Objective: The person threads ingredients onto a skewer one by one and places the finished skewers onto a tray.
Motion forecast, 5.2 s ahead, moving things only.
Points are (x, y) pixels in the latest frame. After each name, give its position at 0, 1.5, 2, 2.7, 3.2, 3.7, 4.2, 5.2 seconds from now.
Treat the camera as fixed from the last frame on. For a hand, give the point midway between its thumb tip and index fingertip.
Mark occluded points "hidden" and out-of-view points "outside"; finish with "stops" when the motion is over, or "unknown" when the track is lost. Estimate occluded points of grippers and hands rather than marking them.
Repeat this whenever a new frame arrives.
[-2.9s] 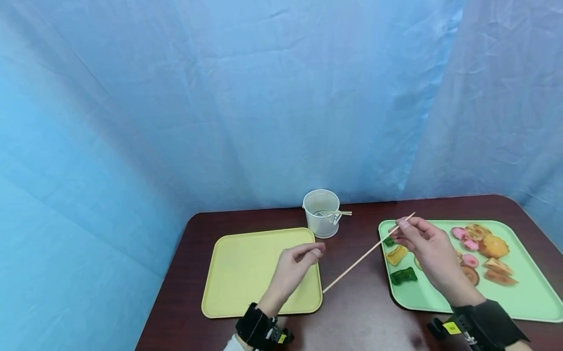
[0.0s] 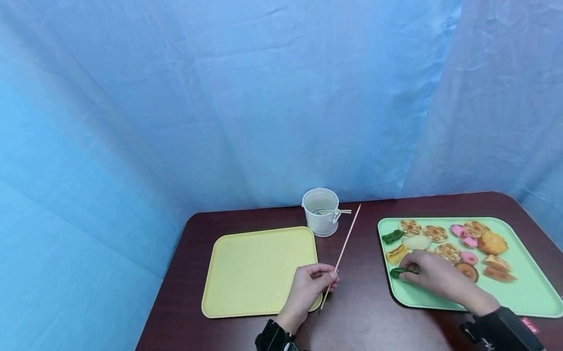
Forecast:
wooden skewer: (341, 255) (356, 263) (357, 264) (359, 264) (359, 263) (360, 262) (360, 261) (361, 256)
green pepper piece: (399, 273) (397, 232) (395, 233) (392, 232) (385, 235) (382, 237) (375, 245) (358, 260)
left hand: (338, 273) (340, 281) (339, 282) (342, 281) (343, 280) (344, 280) (349, 276) (354, 271)
right hand: (399, 274) (398, 231) (397, 232) (395, 231) (388, 235) (387, 235) (378, 240) (360, 253)

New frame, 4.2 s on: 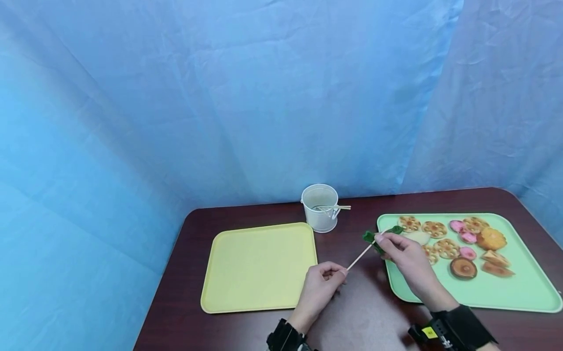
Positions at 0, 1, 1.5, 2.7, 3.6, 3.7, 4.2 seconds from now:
green pepper piece: (374, 242) (357, 256) (354, 260) (353, 263) (348, 264) stops
right hand: (377, 237) (359, 250) (356, 256) (395, 245) (394, 253) stops

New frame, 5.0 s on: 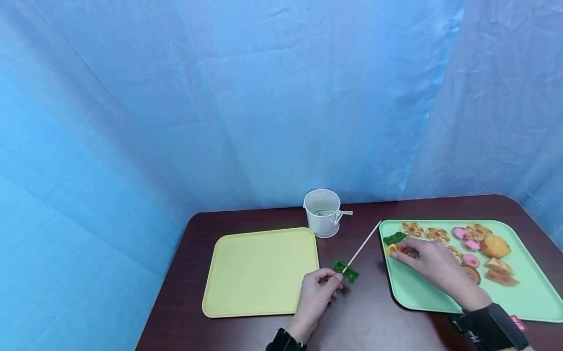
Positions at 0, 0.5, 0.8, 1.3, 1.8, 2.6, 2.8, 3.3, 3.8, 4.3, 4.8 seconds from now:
yellow pepper piece: (396, 252) (396, 248) (394, 244) (394, 237) (393, 231) (390, 231) (389, 233) (388, 233) (387, 236) (383, 236) (371, 246)
right hand: (393, 252) (393, 244) (393, 240) (397, 231) (397, 227) (396, 226) (395, 227) (393, 228) (389, 231) (387, 234) (375, 241)

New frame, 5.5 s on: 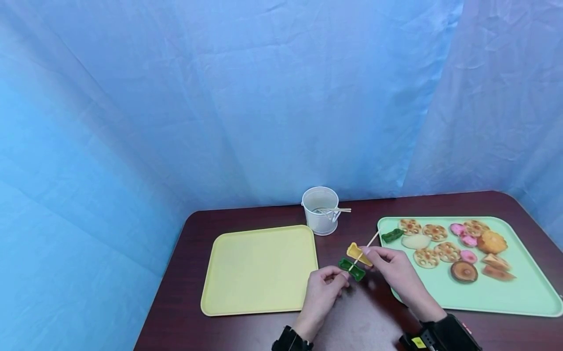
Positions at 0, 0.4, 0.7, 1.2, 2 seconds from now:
right hand: (362, 248) (361, 250) (360, 252) (385, 234) (393, 225)

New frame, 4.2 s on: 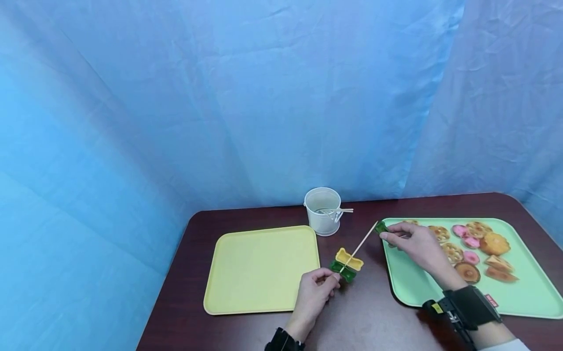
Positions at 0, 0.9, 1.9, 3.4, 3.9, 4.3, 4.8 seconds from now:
wooden skewer: (347, 261) (350, 263) (350, 263) (353, 262) (353, 261) (352, 261) (331, 260)
green pepper piece: (343, 271) (344, 274) (345, 274) (349, 270) (349, 271) (347, 271) (327, 267)
yellow pepper piece: (349, 259) (351, 262) (351, 262) (355, 259) (355, 259) (354, 259) (334, 257)
green pepper piece: (384, 229) (386, 222) (379, 225) (366, 240) (362, 247) (361, 248) (343, 247)
left hand: (341, 277) (341, 279) (341, 279) (346, 276) (346, 276) (345, 276) (323, 272)
right hand: (385, 232) (389, 224) (384, 222) (370, 237) (366, 244) (366, 243) (383, 237)

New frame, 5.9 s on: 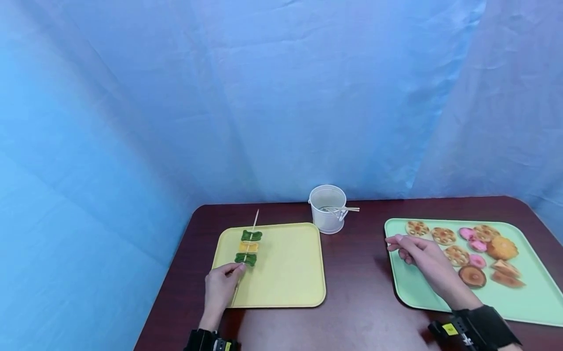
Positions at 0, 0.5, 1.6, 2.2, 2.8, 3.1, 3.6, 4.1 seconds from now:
wooden skewer: (246, 253) (230, 263) (227, 267) stops
green pepper piece: (245, 258) (230, 264) stops
yellow pepper piece: (249, 248) (232, 253) stops
green pepper piece: (252, 236) (233, 242) stops
left hand: (246, 264) (233, 268) (232, 258) (305, 248) (315, 252) stops
right hand: (392, 238) (392, 239) (388, 240) (381, 242) (353, 225) (340, 216) (339, 215) (346, 213)

